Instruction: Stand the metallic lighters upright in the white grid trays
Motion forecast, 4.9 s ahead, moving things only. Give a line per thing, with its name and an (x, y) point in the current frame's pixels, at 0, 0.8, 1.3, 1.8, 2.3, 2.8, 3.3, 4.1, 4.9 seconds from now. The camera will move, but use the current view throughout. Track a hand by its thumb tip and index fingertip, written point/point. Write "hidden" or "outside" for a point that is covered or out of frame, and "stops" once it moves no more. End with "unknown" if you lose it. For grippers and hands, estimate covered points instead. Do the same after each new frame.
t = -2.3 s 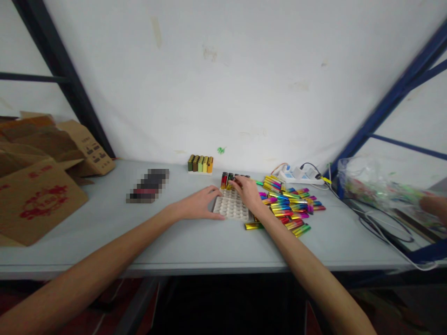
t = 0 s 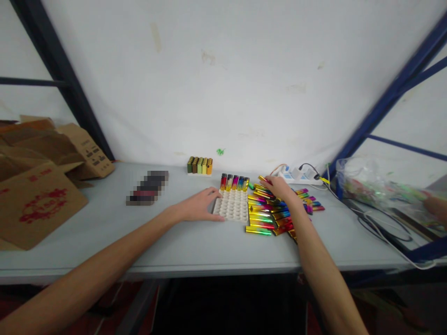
magenta and gold lighter: (264, 181) (253, 178) (243, 179) (247, 184) (243, 182) (239, 181) (235, 185) stops
silver and gold lighter: hidden hidden hidden hidden hidden hidden hidden (275, 189) (274, 171)
right hand: (261, 182)/(263, 186) (245, 177)/(257, 184) (238, 176)/(241, 185) (238, 179)/(241, 190) (237, 176)/(236, 185) (236, 177)/(240, 185) (235, 185)/(237, 187) (271, 191)/(270, 191) (273, 170)/(275, 171)

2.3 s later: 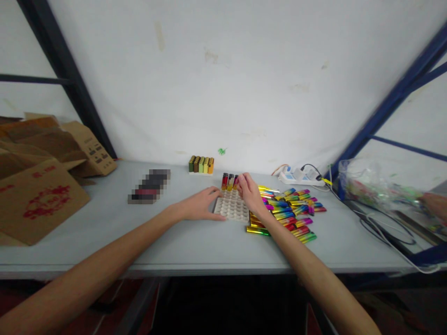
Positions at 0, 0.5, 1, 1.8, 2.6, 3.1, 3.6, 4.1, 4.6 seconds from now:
magenta and gold lighter: (245, 181) (241, 181) (236, 185) stops
silver and gold lighter: hidden hidden hidden (276, 189) (276, 171) (261, 176) (253, 181) (245, 186) (246, 180)
right hand: (239, 176)/(237, 185) (238, 177)/(241, 185) (236, 184)/(238, 186) (272, 191)/(271, 191) (275, 170)/(276, 171) (261, 173)/(259, 179) unknown

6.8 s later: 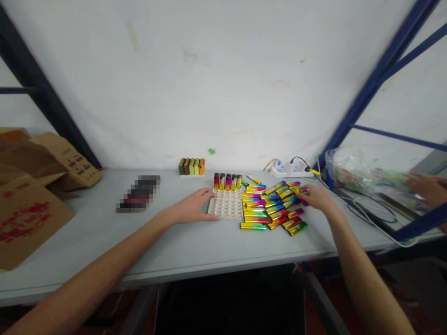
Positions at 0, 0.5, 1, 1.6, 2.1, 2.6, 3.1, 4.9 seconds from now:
magenta and gold lighter: (302, 194) (256, 165) (236, 182) (244, 179) (243, 182) (242, 181) (244, 175) (239, 184)
right hand: (296, 192)/(300, 192) (249, 166)/(250, 166) (233, 183)/(231, 190) (235, 175)/(244, 187) (236, 180)/(242, 188) (234, 179)/(241, 188) (239, 174)/(241, 176) (277, 169)/(279, 174)

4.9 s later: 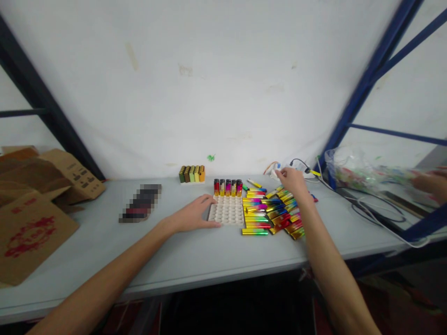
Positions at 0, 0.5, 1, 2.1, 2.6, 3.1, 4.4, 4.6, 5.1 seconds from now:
red and gold lighter: hidden hidden hidden (280, 210) (250, 174) (248, 180) (240, 184) (235, 187) (218, 192)

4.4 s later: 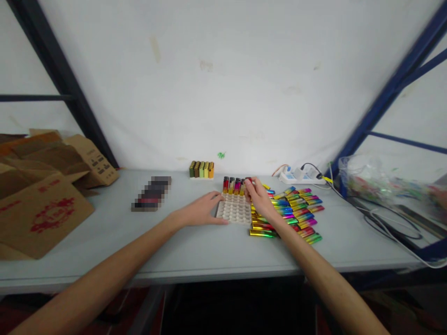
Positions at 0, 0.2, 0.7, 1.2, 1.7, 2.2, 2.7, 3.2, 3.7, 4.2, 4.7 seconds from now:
red and gold lighter: (251, 183) (246, 186) (227, 190) stops
green and gold lighter: (263, 234) (263, 234) (263, 234) (263, 234) (263, 234) (261, 232) (255, 196) (241, 186) (238, 192) (234, 190) (231, 191)
right hand: (245, 181)/(244, 189) (245, 183)/(246, 189) (228, 190)/(228, 191) (224, 189)/(230, 193) (262, 208)/(262, 209) (270, 234)/(267, 229) (254, 187)/(250, 193) (232, 182)/(236, 193) (232, 190)/(237, 198) (229, 189)/(233, 192) (229, 190)/(232, 191)

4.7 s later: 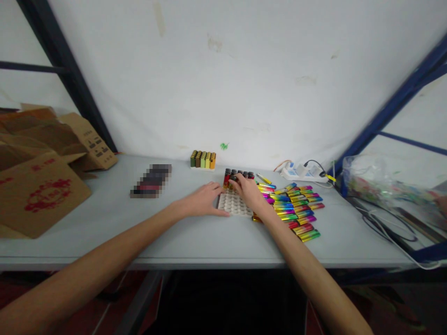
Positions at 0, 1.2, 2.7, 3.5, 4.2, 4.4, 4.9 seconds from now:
magenta and gold lighter: hidden (266, 193) (260, 177) (262, 184) (251, 180) (241, 178) (238, 185)
right hand: (230, 182)/(232, 183) (260, 192)/(262, 194) (254, 177)/(252, 178) (255, 180)/(262, 192) (246, 177)/(253, 188) (238, 177)/(245, 185) (234, 182)/(243, 188)

